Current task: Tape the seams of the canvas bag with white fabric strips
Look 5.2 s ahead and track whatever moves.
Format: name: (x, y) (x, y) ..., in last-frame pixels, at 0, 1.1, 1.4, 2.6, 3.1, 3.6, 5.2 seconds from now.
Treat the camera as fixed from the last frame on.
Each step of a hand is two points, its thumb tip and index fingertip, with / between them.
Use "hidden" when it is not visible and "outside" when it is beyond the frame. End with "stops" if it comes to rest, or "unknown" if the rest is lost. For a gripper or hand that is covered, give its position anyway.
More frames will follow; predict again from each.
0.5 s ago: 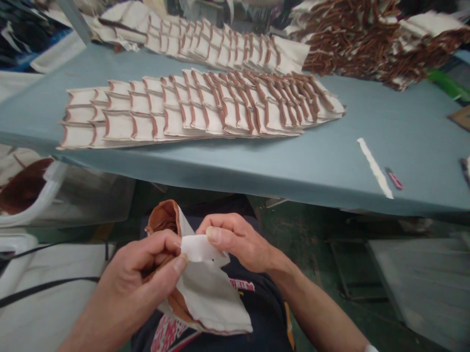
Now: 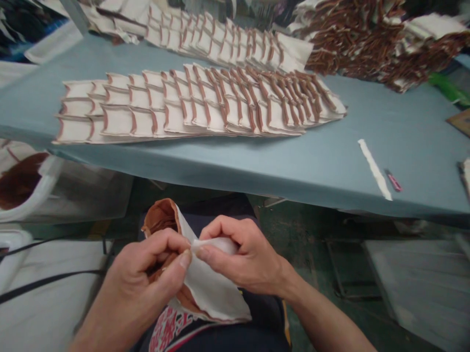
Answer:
cream canvas bag with brown lining: (206, 284) (203, 279) (206, 275) hidden hidden (198, 233) hidden
wide white fabric strip: (214, 246) (217, 251) (216, 238) (260, 226) (255, 245) (242, 222) (197, 243)
left hand: (193, 251)/(189, 269) (195, 265)/(203, 261) (194, 250)/(203, 257) unknown
right hand: (187, 251)/(198, 250) (191, 263)/(197, 241) (192, 248)/(209, 246) (262, 203)/(231, 224) (285, 184)/(246, 218) (249, 217)/(225, 224) (226, 293)/(231, 270)

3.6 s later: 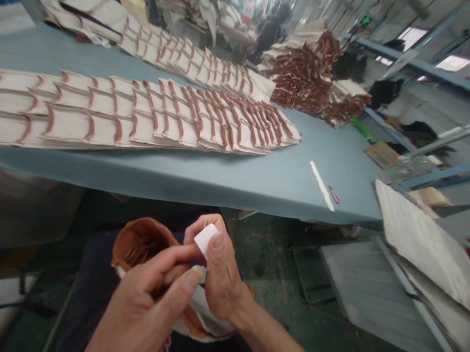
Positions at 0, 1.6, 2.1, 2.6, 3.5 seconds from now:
cream canvas bag with brown lining: (158, 256) hidden (139, 282) (137, 291) (131, 311)
wide white fabric strip: (206, 241) (154, 268) (172, 263) (188, 264) (192, 264)
right hand: (211, 236)/(190, 244) (180, 324)/(192, 296) (211, 272)/(224, 281) (237, 262)/(250, 275) (251, 245)/(268, 268)

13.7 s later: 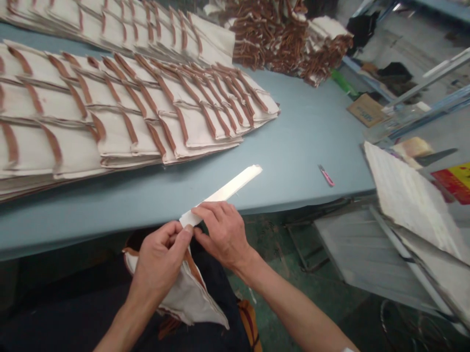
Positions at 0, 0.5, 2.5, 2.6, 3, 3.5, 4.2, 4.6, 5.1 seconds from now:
cream canvas bag with brown lining: (187, 293) (187, 293) (187, 293) (187, 293) (187, 293) (187, 293) (187, 293) (187, 293) outside
stack of white fabric strips: (222, 195) (223, 191) (231, 184) (231, 184) (231, 184) (231, 184) (232, 177) (225, 187) (209, 204)
white fabric strip: hidden hidden (227, 179) (227, 179) (222, 183) (239, 169) (338, 122) (285, 178) (251, 242)
left hand: (191, 227)/(182, 248) (187, 228)/(188, 238) (186, 228)/(184, 209) (187, 228)/(186, 210) (179, 221)/(177, 201) (224, 192)/(220, 186) (226, 195)/(220, 174) (206, 201)/(198, 190) (174, 229)/(189, 232)
right hand: (195, 220)/(190, 212) (202, 206)/(196, 216) unknown

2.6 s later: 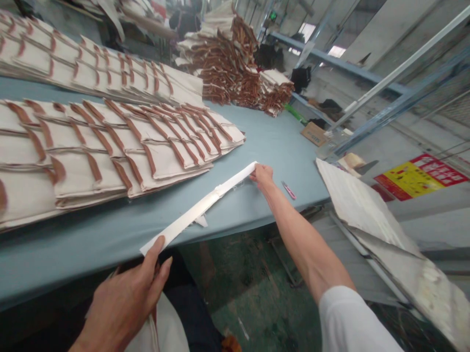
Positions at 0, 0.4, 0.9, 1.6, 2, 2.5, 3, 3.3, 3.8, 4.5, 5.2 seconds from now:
cream canvas bag with brown lining: (160, 328) (160, 328) (160, 328) (160, 328) (160, 328) outside hidden hidden hidden hidden outside
stack of white fabric strips: (202, 211) (202, 211) (202, 211) (204, 203) (197, 214) (181, 233) stops
white fabric strip: (201, 204) (200, 208) (215, 192) (287, 150) (240, 204) (207, 267) hidden outside hidden outside outside
left hand: (158, 262)/(159, 242) (149, 255)/(148, 234) (197, 219)/(195, 212) (200, 221)/(194, 201) (178, 230)/(171, 219) (139, 266)/(158, 266) outside/(168, 308) outside outside unknown

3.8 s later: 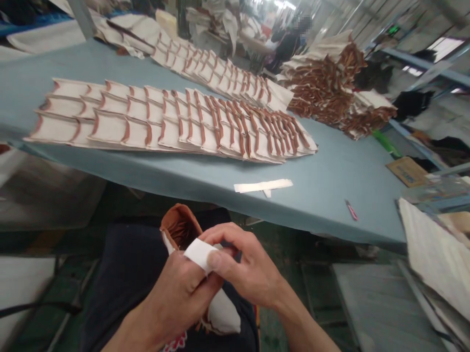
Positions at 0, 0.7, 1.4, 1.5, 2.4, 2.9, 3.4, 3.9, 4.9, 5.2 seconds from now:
cream canvas bag with brown lining: (206, 288) (203, 269) (174, 260) (172, 261) (170, 265) (163, 271) (160, 266) (166, 249) (175, 248) (171, 286)
white fabric strip: (201, 254) (208, 234) (200, 256) (196, 262) (202, 253) (196, 254) (191, 253) (194, 252) (169, 284) (176, 321)
left hand: (222, 261)/(234, 273) (189, 270)/(179, 286) (174, 282)/(169, 289) (171, 279)/(166, 288) (171, 240)/(178, 264) (173, 244)/(184, 260) (166, 242)/(178, 255) (181, 251)/(179, 256) (167, 271)/(164, 275) (157, 279)/(153, 287)
right hand: (206, 250)/(203, 252) (200, 229)/(204, 244) (198, 252)/(206, 269) (195, 255)/(202, 272) (186, 253)/(197, 258) (182, 251)/(194, 261) (177, 247)/(191, 256) (179, 247)/(192, 256) (166, 278)/(174, 284) (168, 278)/(166, 271)

